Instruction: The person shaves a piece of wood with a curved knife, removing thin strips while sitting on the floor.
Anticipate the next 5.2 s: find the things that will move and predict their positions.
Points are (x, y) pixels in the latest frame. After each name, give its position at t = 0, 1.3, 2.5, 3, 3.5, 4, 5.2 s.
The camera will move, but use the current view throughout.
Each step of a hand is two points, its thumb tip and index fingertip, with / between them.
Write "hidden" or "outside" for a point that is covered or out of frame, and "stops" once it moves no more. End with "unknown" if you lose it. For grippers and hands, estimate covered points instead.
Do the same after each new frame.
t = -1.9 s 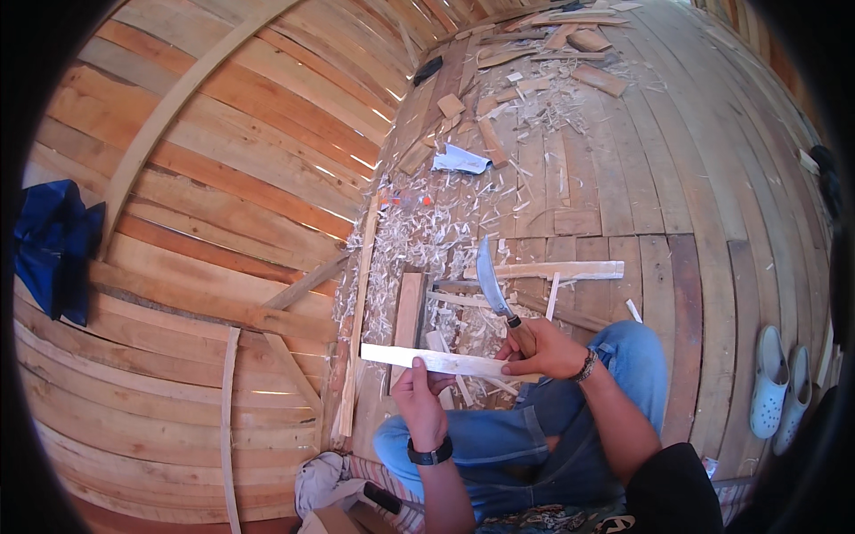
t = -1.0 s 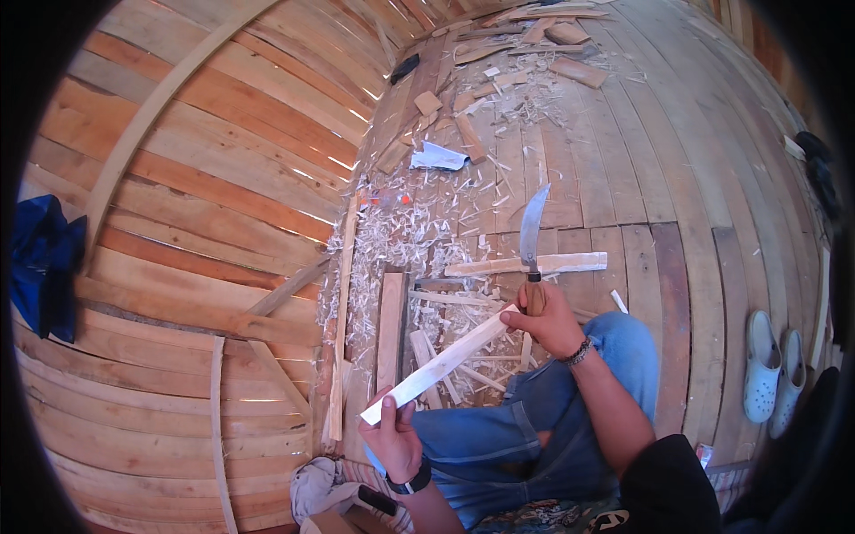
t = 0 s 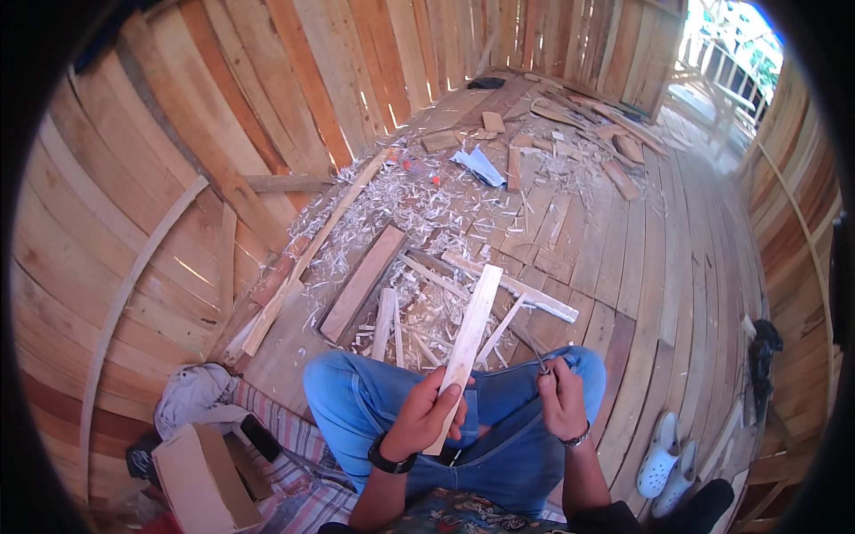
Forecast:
pale flat wooden strip: (464, 358) (435, 357) (442, 360) (443, 359) (446, 357) (459, 360) (437, 350)
curved knife with wooden handle: (541, 362) (463, 362) (466, 371) (466, 371) (468, 369) (481, 377) (447, 344)
left hand: (457, 386)/(470, 382) (438, 364)/(444, 369) (444, 369)/(443, 373) (445, 368)/(444, 376) (447, 368)/(447, 376) (458, 379)/(457, 385) (442, 347)/(444, 359)
right hand: (541, 376)/(544, 376) (474, 375)/(485, 369) (473, 381)/(484, 377) (471, 380)/(485, 379) (473, 379)/(488, 379) (483, 385)/(497, 384) (454, 348)/(467, 351)

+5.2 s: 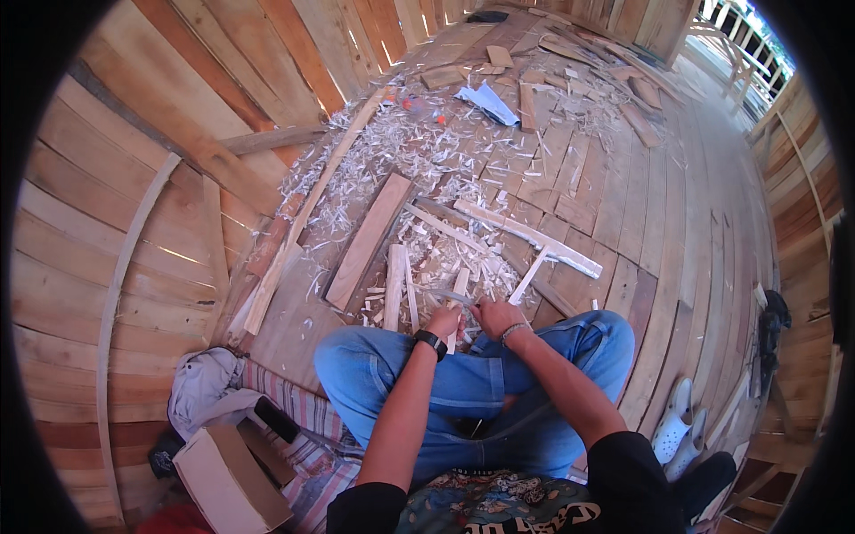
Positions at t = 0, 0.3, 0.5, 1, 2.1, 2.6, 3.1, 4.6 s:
curved knife with wooden handle: (466, 303) (468, 306) (469, 303) (469, 303) (474, 303) (475, 303) (474, 303) (484, 297)

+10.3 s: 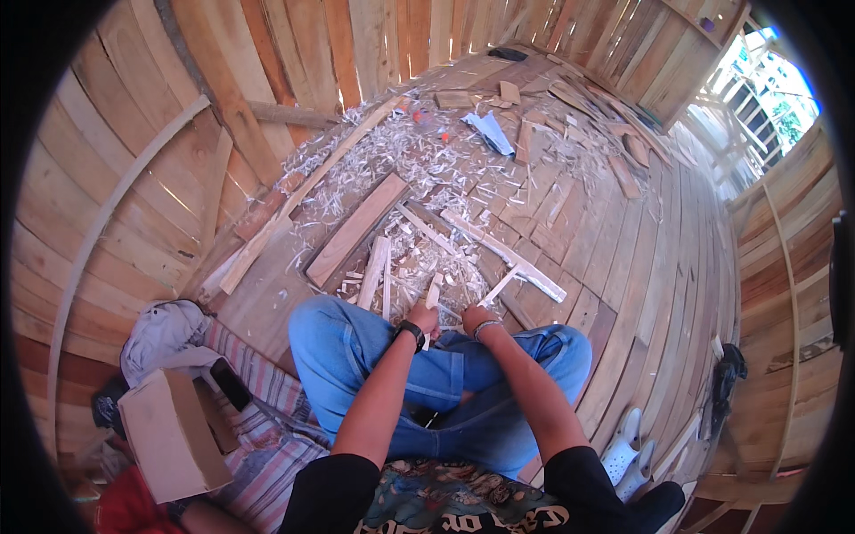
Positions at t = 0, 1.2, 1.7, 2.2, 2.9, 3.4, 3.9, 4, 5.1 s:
curved knife with wooden handle: (458, 322) (457, 295) (454, 317) (459, 290) (447, 298) (450, 304) (452, 301) stops
right hand: (465, 316)/(467, 314) (471, 305)/(474, 306) (465, 311)/(471, 311) (464, 301)/(474, 302) (450, 305)/(461, 307) stops

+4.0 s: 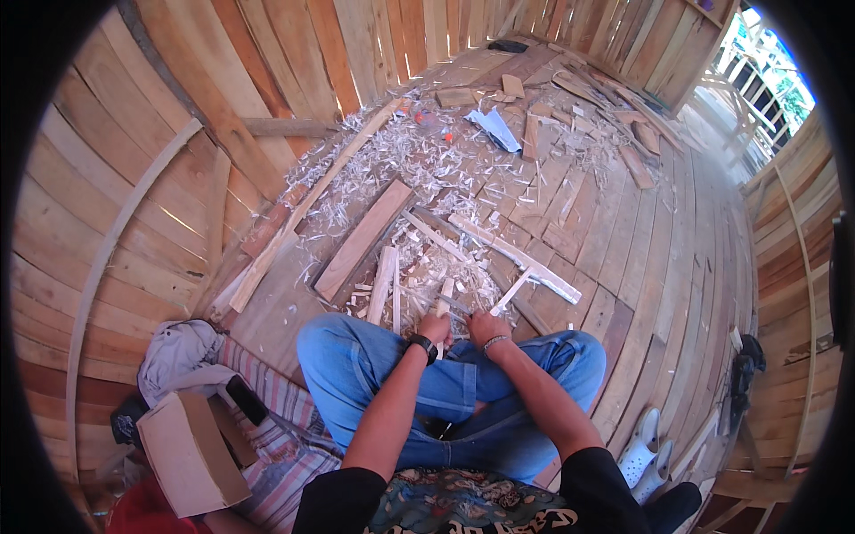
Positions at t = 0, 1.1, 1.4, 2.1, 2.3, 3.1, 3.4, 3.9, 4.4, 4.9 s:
pale flat wooden strip: (441, 314) (441, 311) (441, 311) (441, 314) (443, 313) (439, 310) (440, 311) (446, 321) (444, 316) (418, 293)
left hand: (448, 313)/(450, 327) (448, 311)/(449, 326) (449, 312)/(450, 325) (449, 314)/(449, 329) (449, 312)/(450, 327) (446, 311)/(446, 328) (447, 309)/(448, 324) (450, 316)/(449, 327) (450, 317)/(452, 326) (412, 281)/(421, 279)

